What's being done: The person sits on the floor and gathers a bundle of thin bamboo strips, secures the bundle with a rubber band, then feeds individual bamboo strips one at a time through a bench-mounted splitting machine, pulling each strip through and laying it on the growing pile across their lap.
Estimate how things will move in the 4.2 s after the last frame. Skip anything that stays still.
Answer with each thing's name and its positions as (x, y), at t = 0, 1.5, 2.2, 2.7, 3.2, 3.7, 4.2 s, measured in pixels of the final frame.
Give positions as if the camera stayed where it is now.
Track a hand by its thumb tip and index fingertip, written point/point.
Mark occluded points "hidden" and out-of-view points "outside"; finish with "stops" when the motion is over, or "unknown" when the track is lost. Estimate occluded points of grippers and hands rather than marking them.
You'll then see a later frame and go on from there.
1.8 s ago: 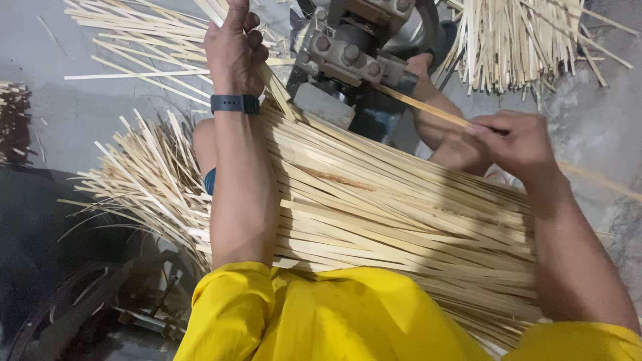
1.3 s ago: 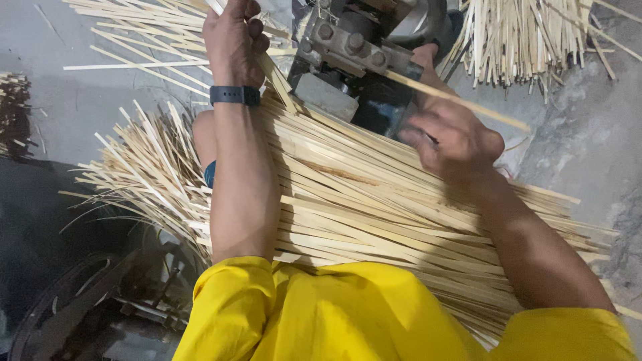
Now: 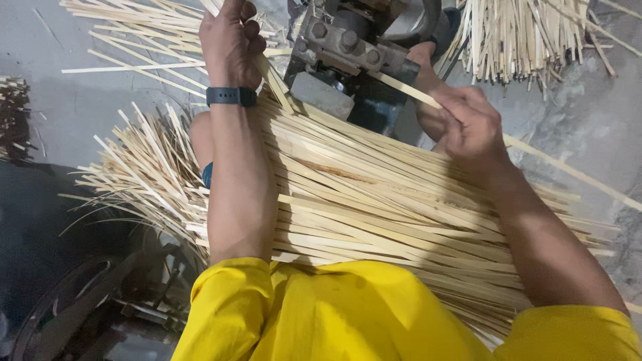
thin bamboo strip: hidden hidden hidden hidden (515, 132) (443, 102) hidden
left hand: outside/(233, 4) outside outside outside stops
right hand: (448, 114)/(438, 100) (456, 120)/(459, 107) (412, 150)/(412, 149) (405, 173)/(406, 166) (509, 129)/(512, 128) (405, 128)/(410, 118) (449, 146)/(447, 146)

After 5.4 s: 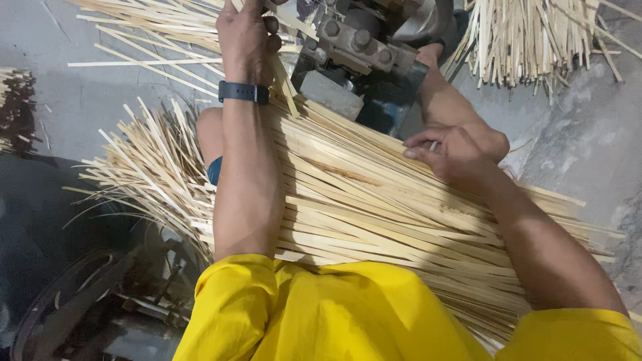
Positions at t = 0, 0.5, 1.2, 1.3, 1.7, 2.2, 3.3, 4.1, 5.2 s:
handful of bamboo strips: (257, 38) (248, 35) (240, 35) (242, 34) (245, 35) (253, 35) (256, 40) (257, 36) (252, 36)
thin bamboo strip: (446, 152) (473, 148) (473, 116) (473, 116) hidden hidden hidden hidden hidden
thin bamboo strip: hidden hidden hidden hidden (505, 148) (497, 126) hidden hidden hidden
left hand: outside outside outside/(233, 5) outside/(234, 5) outside/(236, 3) outside outside stops
right hand: (412, 151)/(413, 145) (464, 147)/(462, 144) (426, 117)/(429, 103) (408, 136)/(423, 125) (472, 137)/(469, 141) (422, 92)/(427, 94) (455, 151)/(462, 148) (489, 130)/(491, 128) (422, 147)/(424, 136)

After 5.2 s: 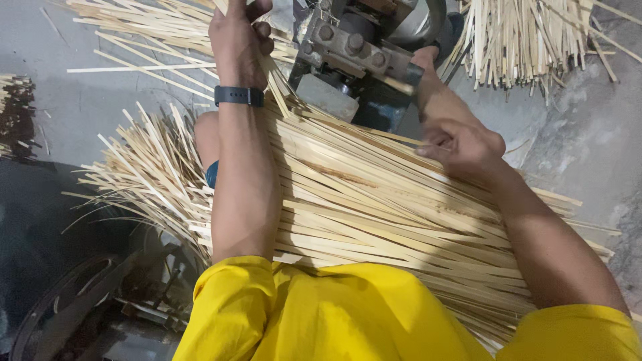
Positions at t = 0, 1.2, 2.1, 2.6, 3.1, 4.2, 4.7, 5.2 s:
thin bamboo strip: hidden hidden (463, 167) (510, 144) (509, 130) hidden hidden hidden
thin bamboo strip: hidden hidden hidden hidden hidden (504, 140) (470, 115) hidden
right hand: (418, 150)/(420, 139) (425, 142)/(431, 141) (462, 167)/(464, 159) (503, 140)/(506, 140) (507, 123)/(506, 131) (483, 124)/(480, 131) (410, 111)/(412, 93) (392, 161)/(392, 142)

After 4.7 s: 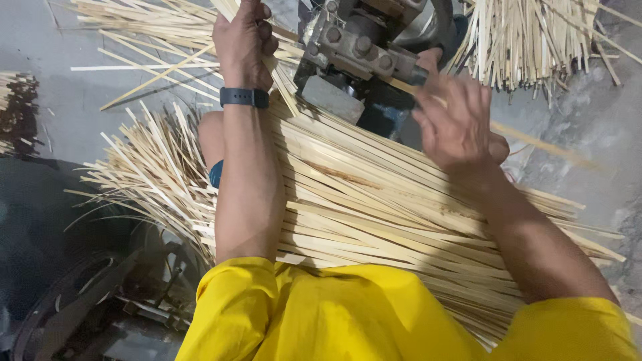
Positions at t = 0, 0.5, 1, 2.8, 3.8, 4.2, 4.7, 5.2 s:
handful of bamboo strips: (252, 42) (254, 45) (252, 51) (246, 19) (254, 30) (235, 29) (248, 30) (249, 30)
thin bamboo strip: hidden hidden hidden hidden (437, 153) (508, 137) (466, 112) hidden
left hand: outside/(249, 6) outside/(249, 8) outside/(240, 1) outside outside outside outside/(237, 7) outside/(241, 11)
right hand: (416, 114)/(418, 97) (396, 164)/(397, 145) (382, 161)/(397, 150) (521, 133)/(520, 137) (411, 153)/(413, 146) (488, 128)/(489, 130) (414, 104)/(417, 90) (406, 146)/(408, 141)

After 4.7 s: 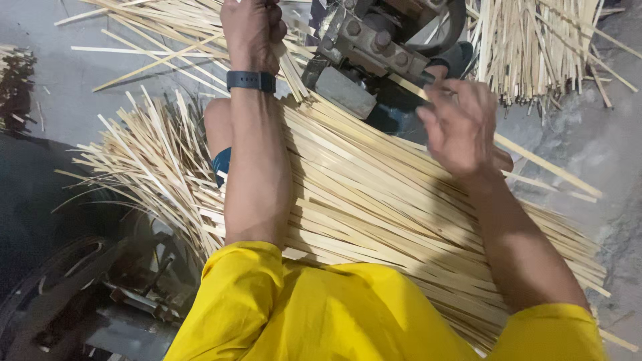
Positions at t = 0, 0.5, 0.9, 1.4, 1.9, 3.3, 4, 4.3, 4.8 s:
handful of bamboo strips: (264, 26) (265, 26) (266, 27) (265, 27) (266, 27) (267, 27) (266, 25) (215, 26) (236, 23)
thin bamboo strip: hidden (434, 161) (440, 165) (515, 144) (508, 147) hidden hidden hidden hidden
left hand: outside/(255, 3) outside/(259, 6) outside/(259, 5) outside/(259, 3) outside outside outside outside outside
right hand: (422, 112)/(426, 98) (411, 152)/(413, 147) (424, 156)/(426, 160) (505, 141)/(504, 140) (446, 107)/(444, 107) (449, 111)/(448, 112) (411, 154)/(409, 146) (410, 149)/(406, 144) (410, 144)/(408, 138)

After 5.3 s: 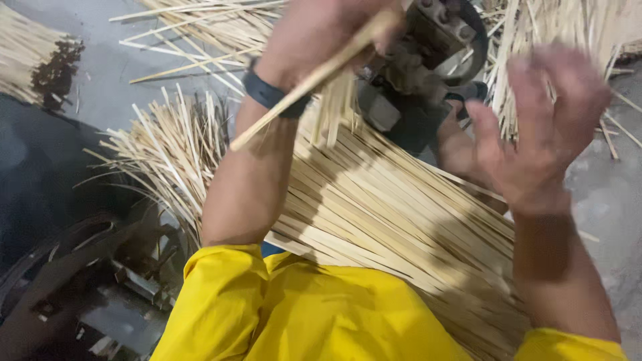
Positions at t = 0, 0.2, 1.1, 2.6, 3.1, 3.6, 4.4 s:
handful of bamboo strips: (346, 50) (406, 66) outside (269, 32) (281, 47) (281, 48) (288, 48)
thin bamboo strip: (386, 22) (495, 63) (523, 183) hidden hidden hidden hidden
thin bamboo strip: hidden hidden hidden (507, 183) (511, 178) (426, 109) hidden
left hand: (422, 19)/(424, 28) (465, 67)/(465, 76) outside outside/(271, 16) outside/(287, 22) (286, 5)/(285, 20) (304, 10)/(297, 20)
right hand: (476, 104)/(504, 67) (499, 95)/(535, 64) (524, 182)/(523, 177) (492, 179)/(489, 177) (462, 143)/(460, 131) (424, 181)/(429, 176) (484, 159)/(486, 148)

